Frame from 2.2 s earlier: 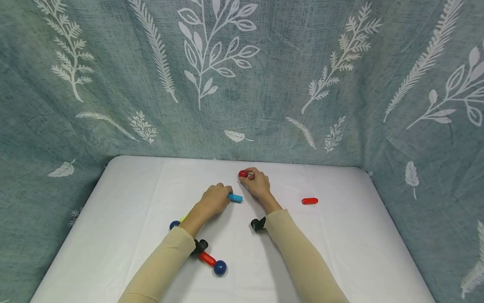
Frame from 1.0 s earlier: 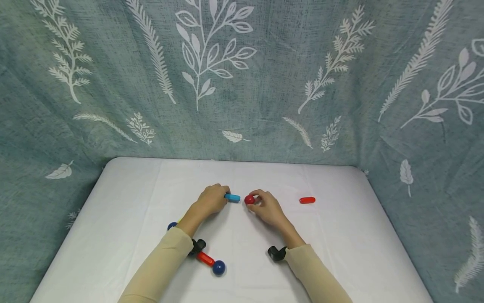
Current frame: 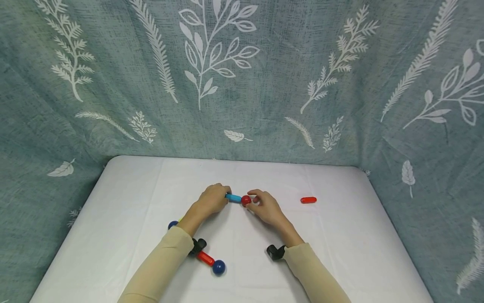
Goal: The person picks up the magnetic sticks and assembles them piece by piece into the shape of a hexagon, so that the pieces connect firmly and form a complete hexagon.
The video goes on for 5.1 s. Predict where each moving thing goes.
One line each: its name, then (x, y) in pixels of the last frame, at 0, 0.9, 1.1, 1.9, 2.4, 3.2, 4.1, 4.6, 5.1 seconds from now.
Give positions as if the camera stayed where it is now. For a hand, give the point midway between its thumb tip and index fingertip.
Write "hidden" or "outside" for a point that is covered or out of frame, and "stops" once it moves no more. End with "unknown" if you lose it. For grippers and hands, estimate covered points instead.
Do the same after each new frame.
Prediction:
red magnetic stick: (309, 200) (309, 200) (309, 200) (309, 200) (309, 200) (299, 202) (277, 208) (263, 210) (258, 208)
right hand: (253, 197) (285, 198) (294, 196) (316, 195) (314, 197) (304, 202) (282, 207) (268, 210) (263, 208)

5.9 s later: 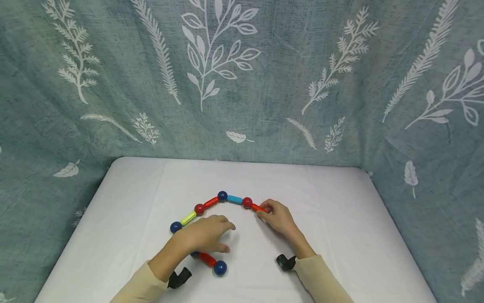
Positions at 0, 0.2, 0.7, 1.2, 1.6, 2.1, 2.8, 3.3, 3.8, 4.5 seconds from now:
red magnetic ball: (247, 203) (247, 203) (246, 205) (245, 208) (242, 211) (240, 212) (238, 215) stops
red magnetic stick: (259, 209) (258, 209) (256, 213) (253, 219) (248, 224) (246, 225) (240, 230) (236, 232) stops
left hand: (238, 237) (232, 254) (225, 262) (229, 258) (232, 256) (233, 254) (235, 248) (235, 246) (234, 246) (210, 227)
right hand: (263, 208) (263, 208) (262, 211) (259, 217) (256, 221) (252, 224) (246, 228) (243, 230) (242, 230) (245, 218)

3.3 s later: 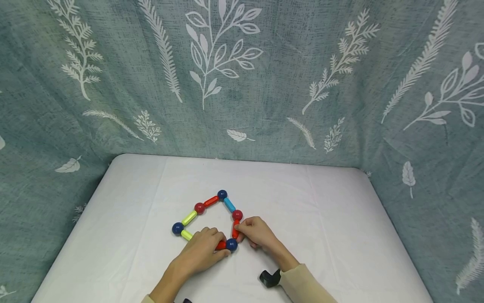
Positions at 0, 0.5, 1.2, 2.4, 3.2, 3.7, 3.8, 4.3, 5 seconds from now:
red magnetic ball: (237, 215) (237, 216) (237, 217) (256, 217) (262, 214) (263, 212) (264, 211) (269, 209) (272, 204)
red magnetic stick: (236, 230) (235, 231) (235, 231) (249, 230) (258, 228) (260, 225) (260, 225) (263, 220) (266, 216)
multicolored magnetic stick-and-ball assembly: (209, 222) (209, 223) (209, 223) (228, 217) (238, 215) (238, 215) (239, 215) (239, 211) (243, 206)
left hand: (235, 244) (234, 244) (210, 225) (211, 206) (225, 207) (223, 205) (223, 205) (223, 203) (228, 198)
right hand: (243, 228) (242, 228) (245, 217) (259, 215) (265, 212) (267, 210) (268, 209) (273, 206) (274, 202)

